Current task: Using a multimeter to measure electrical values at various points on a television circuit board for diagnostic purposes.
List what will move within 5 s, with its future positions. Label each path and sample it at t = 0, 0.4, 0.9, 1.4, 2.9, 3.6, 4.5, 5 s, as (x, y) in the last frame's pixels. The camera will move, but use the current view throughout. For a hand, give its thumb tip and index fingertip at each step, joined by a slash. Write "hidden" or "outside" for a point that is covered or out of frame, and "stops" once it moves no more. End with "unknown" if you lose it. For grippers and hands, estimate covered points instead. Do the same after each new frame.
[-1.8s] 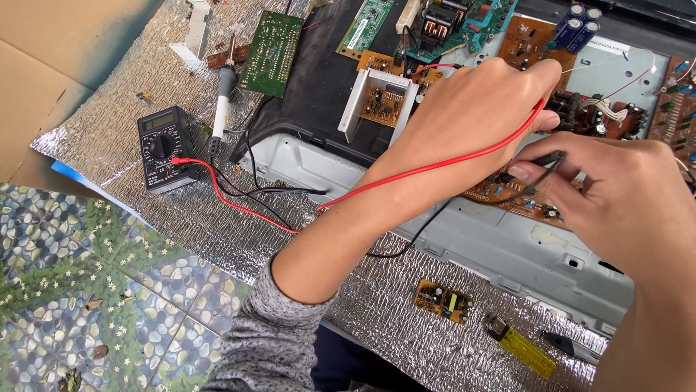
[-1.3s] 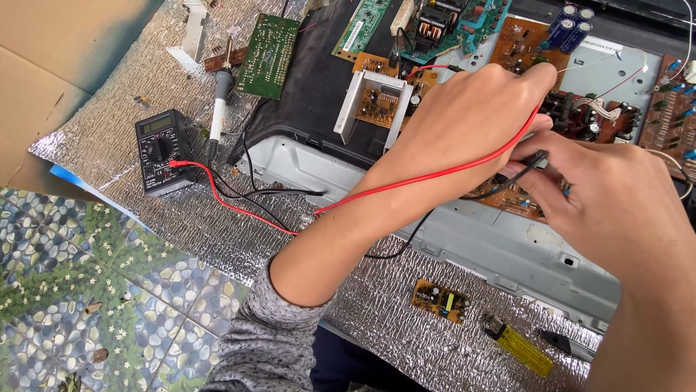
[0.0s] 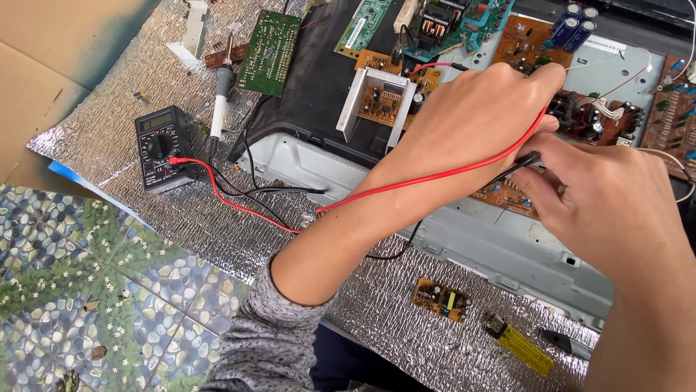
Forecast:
red multimeter probe: (543, 111) (541, 111) (544, 107) (580, 113) (581, 74) (588, 84) (565, 99) (556, 65)
black multimeter probe: (522, 162) (519, 163) (530, 156) (638, 128) (597, 93) (611, 95) (579, 101) (565, 102)
left hand: (543, 117)/(521, 111) (542, 121)/(518, 113) (552, 116)/(519, 109) (614, 82)/(568, 100) (582, 64)/(583, 63) (589, 65)/(590, 70) (576, 83)/(576, 82) (560, 53)/(559, 53)
right hand: (524, 172)/(529, 162) (519, 177)/(536, 170) (527, 167)/(529, 161) (611, 124)/(615, 132) (613, 93)/(603, 85) (621, 96)/(616, 108) (597, 105)/(590, 112) (566, 110)/(563, 95)

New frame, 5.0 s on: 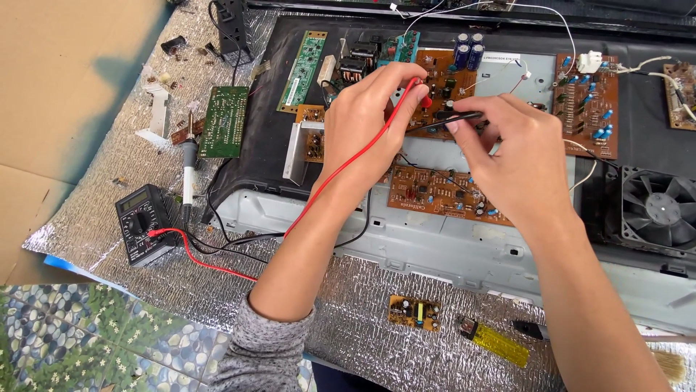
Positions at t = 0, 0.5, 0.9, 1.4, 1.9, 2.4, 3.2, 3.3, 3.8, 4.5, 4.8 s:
red multimeter probe: (423, 95) (409, 101) (409, 102) (397, 81) (397, 69) (406, 71) (426, 69) (425, 68) (417, 65) (414, 62) (410, 54)
black multimeter probe: (455, 117) (437, 124) (435, 124) (450, 139) (453, 74) (459, 58) (459, 66) (459, 67) (460, 67) (458, 47) (453, 44)
left hand: (421, 86)/(424, 85) (408, 88)/(409, 86) (407, 89)/(408, 87) (388, 68)/(393, 65) (387, 55)/(395, 59) (409, 69)/(410, 67) (414, 63)/(424, 63) (415, 62)/(423, 61) (418, 60)/(421, 65) (418, 55)/(419, 53) (412, 55)/(415, 52)
right hand: (457, 123)/(452, 111) (450, 133)/(437, 118) (450, 133)/(436, 119) (461, 143)/(453, 141) (472, 72)/(458, 65) (472, 48)/(465, 51) (482, 53)/(469, 55) (482, 53)/(470, 58) (484, 51)/(473, 61) (475, 44)/(468, 38) (467, 52)/(455, 39)

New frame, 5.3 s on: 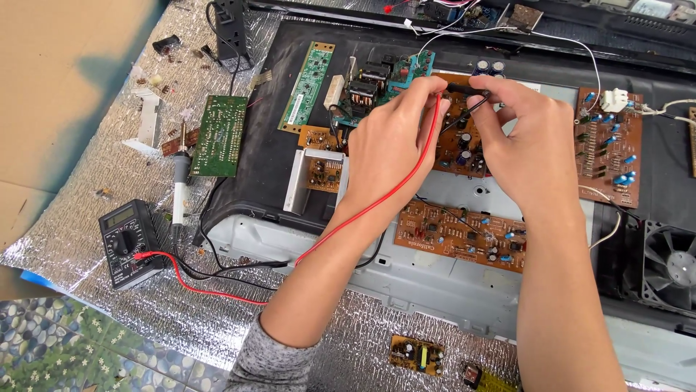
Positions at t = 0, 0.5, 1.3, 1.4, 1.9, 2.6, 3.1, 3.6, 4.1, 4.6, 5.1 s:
red multimeter probe: (438, 100) (442, 99) (507, 120) (523, 142) (518, 154) (503, 155) (499, 153) stops
black multimeter probe: (463, 89) (467, 87) (542, 112) (571, 120) (545, 142) (531, 145) (525, 145) (524, 146) (525, 145) (523, 147) (519, 142)
left hand: (443, 104)/(442, 94) (447, 109)/(445, 93) (497, 126)/(508, 117) (510, 143)/(519, 130) (513, 156)/(521, 151) (503, 155)/(510, 148) (502, 150)/(510, 147) (500, 152)/(508, 146) (500, 153)/(507, 148) (500, 154)/(504, 152) (498, 153)/(500, 153)
right hand: (477, 98)/(468, 85) (473, 102)/(471, 87) (576, 93)/(569, 97) (615, 86)/(608, 100) (578, 134)/(558, 148) (563, 134)/(541, 147) (559, 134)/(534, 142) (556, 132)/(532, 140) (554, 134)/(532, 140) (555, 136)/(528, 144) (552, 137)/(528, 151)

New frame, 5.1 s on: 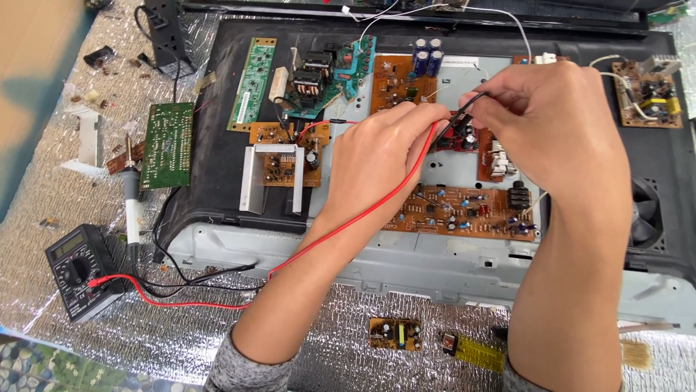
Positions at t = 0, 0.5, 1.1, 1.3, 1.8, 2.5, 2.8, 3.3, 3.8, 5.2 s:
red multimeter probe: (437, 125) (455, 130) (515, 149) (542, 135) (585, 118) (562, 120) (568, 120) (555, 115) (545, 124) (510, 137)
black multimeter probe: (461, 112) (507, 116) (618, 119) (598, 128) (584, 129) (574, 133) (586, 128) (574, 130) (564, 135) (528, 144)
left hand: (439, 123)/(442, 124) (448, 121)/(453, 118) (517, 131)/(506, 130) (548, 105)/(538, 115) (568, 112)/(576, 117) (558, 115)/(568, 112) (558, 112)/(560, 110) (549, 107)/(549, 99) (539, 114)/(540, 115) (506, 118)/(498, 133)
right hand: (489, 103)/(470, 119) (515, 99)/(508, 105) (617, 124)/(613, 123) (598, 137)/(594, 133) (581, 139)/(575, 137) (571, 147)/(562, 143) (586, 140)/(574, 130) (577, 142)/(561, 132) (568, 145)/(551, 132) (548, 144)/(539, 140)

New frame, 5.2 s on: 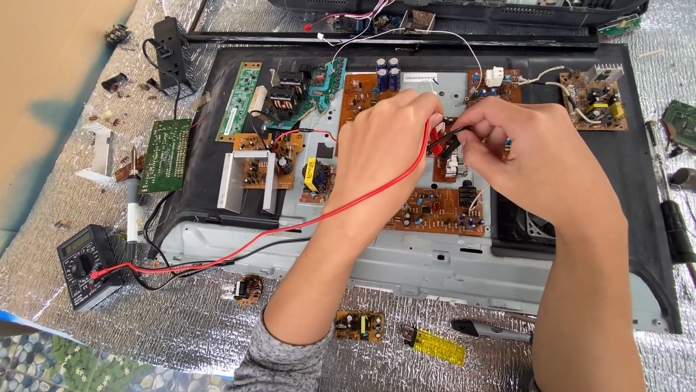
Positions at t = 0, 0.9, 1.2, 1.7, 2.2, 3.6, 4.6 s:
left hand: (428, 119)/(423, 133) (412, 139)/(424, 133) (418, 128)/(423, 134) (425, 121)/(421, 134) (422, 125)/(420, 135) stops

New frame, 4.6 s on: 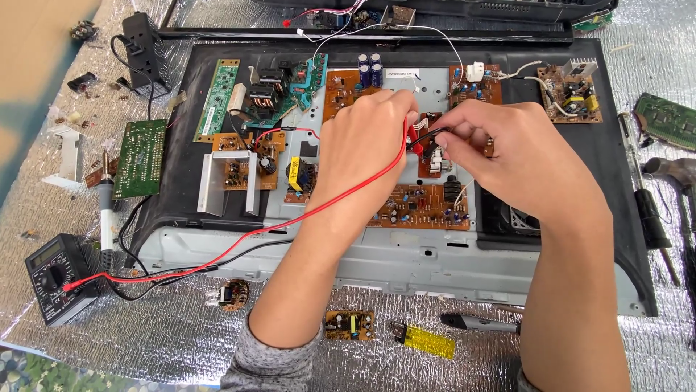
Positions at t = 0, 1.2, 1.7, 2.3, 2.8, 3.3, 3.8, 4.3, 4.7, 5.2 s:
red multimeter probe: (414, 139) (414, 137) (415, 139) (413, 160) (415, 164) (412, 164) (413, 164) (447, 148) (459, 158) (461, 164)
black multimeter probe: (431, 142) (430, 141) (431, 145) (438, 172) (432, 172) (431, 173) (431, 173) (472, 169) (475, 172) (476, 174)
left hand: (401, 118)/(398, 135) (400, 116)/(400, 132) (402, 116)/(402, 132) (405, 124)/(400, 144) (381, 158)/(407, 150) (382, 152)/(401, 151) (390, 143)/(400, 152) (445, 120)/(444, 133) (455, 132)/(455, 144) (458, 138)/(457, 146)
right hand: (443, 142)/(439, 138) (444, 141)/(438, 140) (444, 145)/(436, 142) (451, 165)/(449, 164) (451, 167)/(439, 162) (447, 166)/(439, 164) (448, 166)/(442, 164) (472, 180)/(482, 180) (481, 183)/(480, 182) (484, 184)/(483, 185)

